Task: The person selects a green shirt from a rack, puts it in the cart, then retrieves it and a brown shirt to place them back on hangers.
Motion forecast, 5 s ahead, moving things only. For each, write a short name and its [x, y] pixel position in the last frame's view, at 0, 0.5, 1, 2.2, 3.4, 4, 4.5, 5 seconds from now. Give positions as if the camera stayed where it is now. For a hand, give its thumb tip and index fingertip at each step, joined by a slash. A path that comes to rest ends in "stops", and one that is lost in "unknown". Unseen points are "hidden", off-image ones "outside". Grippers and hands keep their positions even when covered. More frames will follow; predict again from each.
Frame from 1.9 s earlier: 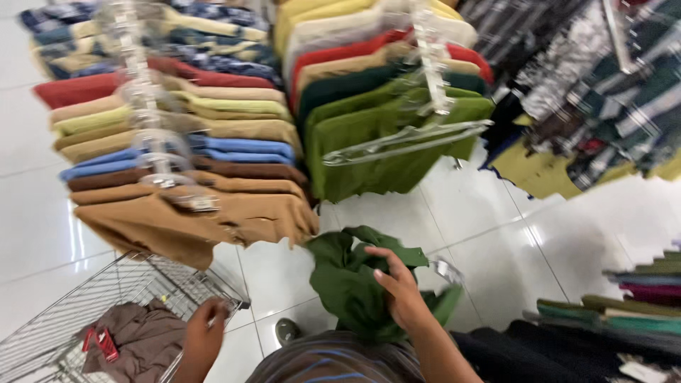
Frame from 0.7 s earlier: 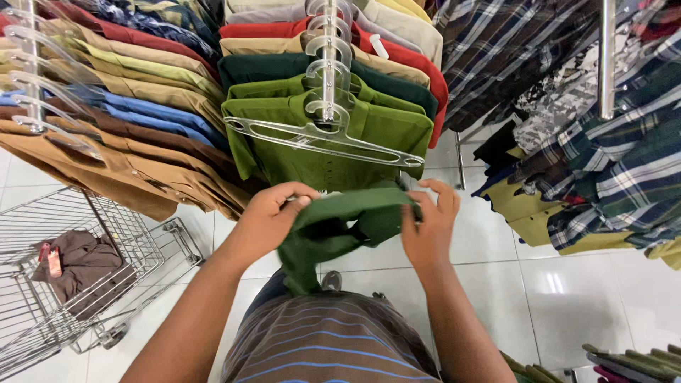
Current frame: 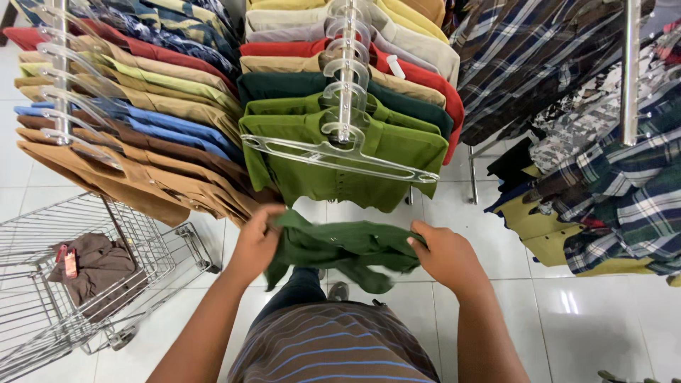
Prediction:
dark green shirt: [343, 247] [289, 225] [274, 232] [269, 242] [244, 239] [253, 229] stops
clear plastic hanger: [340, 157] [334, 156] [330, 171] [341, 241] [264, 228] [201, 217] [197, 219] [223, 216]
left hand: [277, 226]/[283, 200] [258, 212]/[261, 195] [235, 205]/[233, 192] [312, 236]/[320, 218] [151, 228]/[150, 216] [149, 221]/[148, 217] [160, 222]/[154, 218] [171, 209]/[176, 213]
right hand: [414, 241]/[416, 244] [378, 181]/[379, 160] [399, 184]/[390, 186] [373, 249]/[370, 249] [306, 207]/[301, 199] [335, 214]/[324, 190] [320, 221]/[313, 195] [295, 232]/[302, 231]

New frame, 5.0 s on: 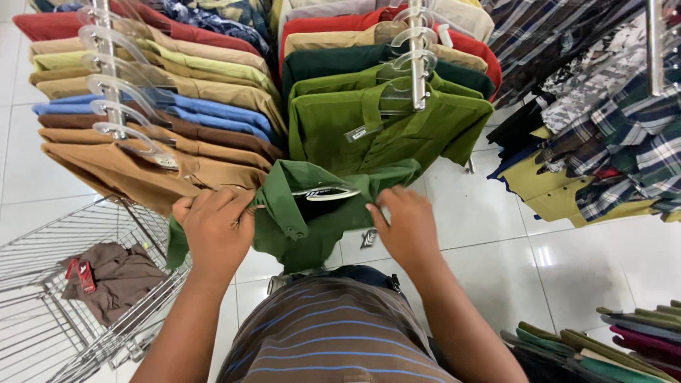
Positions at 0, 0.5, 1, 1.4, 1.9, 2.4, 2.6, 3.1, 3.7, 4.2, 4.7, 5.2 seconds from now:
dark green shirt: [314, 213] [338, 211] [367, 208] [373, 182] [374, 172] [377, 166] [377, 166] [366, 175] [374, 167] stops
clear plastic hanger: [328, 195] [367, 202] [401, 173] [415, 117] [403, 129] stops
left hand: [249, 199]/[255, 201] [281, 193]/[289, 192] [317, 185]/[315, 167] [334, 147]/[328, 143] [282, 170]/[276, 174] [321, 203]/[307, 214] [363, 192]/[349, 197] [344, 183]/[345, 184] [361, 209]/[365, 203] [370, 210]/[367, 209] [367, 209]/[359, 210] [371, 212]/[366, 211]
right hand: [369, 209]/[378, 206] [399, 219]/[400, 188] [446, 193]/[432, 185] [445, 153]/[446, 142] [464, 162]/[473, 158] [389, 208]/[386, 208] [366, 184]/[365, 187] [382, 185]/[384, 178] [389, 194]/[387, 192] [380, 210]/[378, 209] [383, 214]/[379, 217] [384, 217]/[376, 220]

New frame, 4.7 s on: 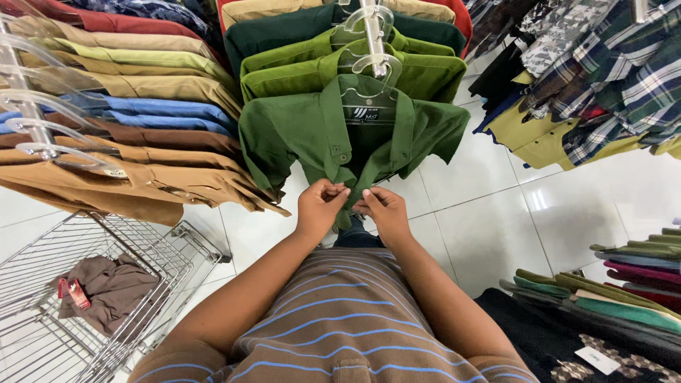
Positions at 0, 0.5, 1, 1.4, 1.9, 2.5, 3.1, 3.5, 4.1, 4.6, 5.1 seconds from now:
dark green shirt: [353, 144] [352, 140] [352, 139] [353, 140] [356, 137] [368, 131] stops
left hand: [347, 189]/[340, 191] [352, 192]/[347, 192] [355, 196]/[353, 192] [362, 196]/[361, 191] [371, 192]/[368, 184] [394, 175]/[390, 170] [376, 183]/[375, 184] [374, 190]/[375, 192] [377, 189]/[381, 194] [356, 175]/[343, 177] [356, 176]/[356, 180]
right hand: [366, 191]/[362, 195] [366, 194]/[359, 198] [367, 199]/[361, 201] [368, 196]/[371, 195] [374, 190]/[378, 189] [399, 170]/[398, 171] [386, 180]/[384, 182] [381, 190]/[382, 190] [385, 188]/[384, 188] [398, 171]/[402, 174] [400, 179]/[402, 182]

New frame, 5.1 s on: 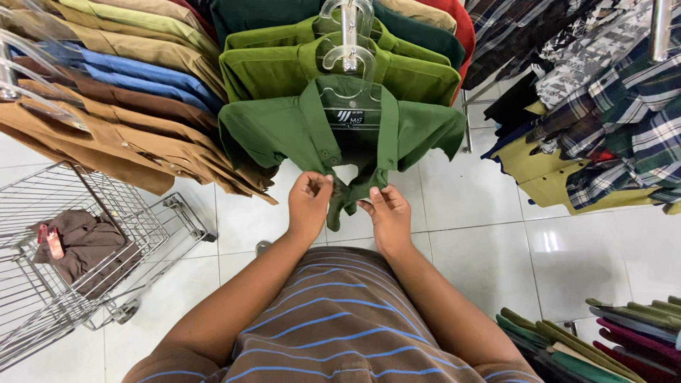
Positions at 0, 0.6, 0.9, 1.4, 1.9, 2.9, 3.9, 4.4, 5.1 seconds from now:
dark green shirt: [345, 136] [338, 138] [338, 136] [346, 136] [328, 131] [340, 130] [337, 139] stops
left hand: [329, 177]/[328, 182] [336, 182]/[332, 183] [337, 167]/[307, 166] [339, 179]/[329, 169] [333, 167]/[333, 166] [338, 166]/[340, 165] [341, 178]/[342, 178] [338, 184]/[343, 181] [334, 178]/[341, 180]
right hand: [376, 190]/[377, 193] [371, 197]/[366, 198] [362, 202]/[358, 201] [375, 184]/[367, 181] [358, 168]/[351, 166] [362, 177]/[357, 168] [354, 181]/[353, 181] stops

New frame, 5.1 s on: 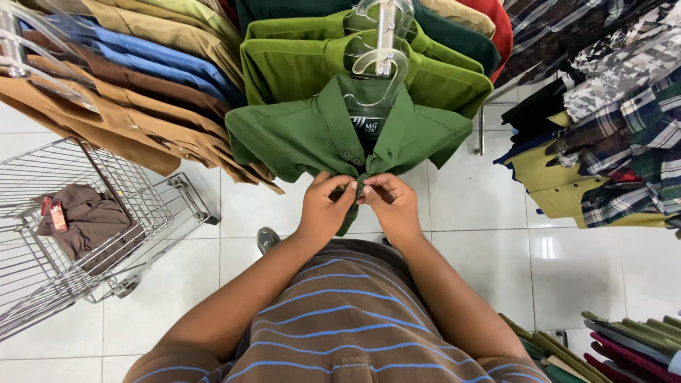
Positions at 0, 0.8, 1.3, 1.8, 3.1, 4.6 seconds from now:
left hand: [350, 182]/[356, 184] [347, 179]/[351, 184] [347, 183]/[346, 183] [352, 148]/[316, 148] [362, 177]/[362, 178] [381, 167]/[385, 166]
right hand: [366, 186]/[364, 184] [363, 183]/[361, 185] [358, 169]/[389, 161] [366, 172]/[368, 164] [378, 175]/[383, 170] [386, 164]/[385, 161]

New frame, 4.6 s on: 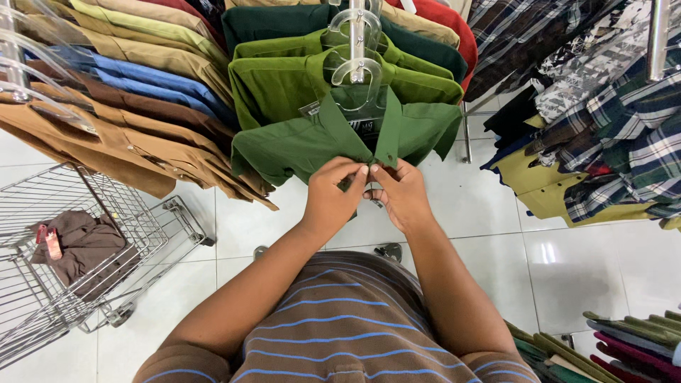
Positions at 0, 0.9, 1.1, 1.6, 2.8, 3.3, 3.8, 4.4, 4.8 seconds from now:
dark green shirt: [349, 144] [348, 141] [349, 141] [344, 145] [337, 149] [346, 164] [341, 175] [344, 151] [345, 146]
clear plastic hanger: [360, 103] [360, 103] [360, 103] [360, 103] [350, 106] [355, 119] [355, 114] [352, 110] [356, 122]
left hand: [365, 168]/[368, 168] [355, 160]/[358, 168] [354, 162]/[354, 167] [365, 325]/[399, 285] [250, 136]/[244, 122] [202, 198]/[200, 197] [197, 199]/[237, 194] [275, 166]/[272, 159] [300, 157]/[287, 158]
right hand: [371, 167]/[370, 164] [370, 166]/[366, 168] [368, 167]/[365, 167] [383, 187]/[377, 184] [406, 137]/[421, 109] [468, 175]/[470, 170] [426, 214]/[427, 198] [406, 194]/[403, 193] [410, 171]/[402, 170]

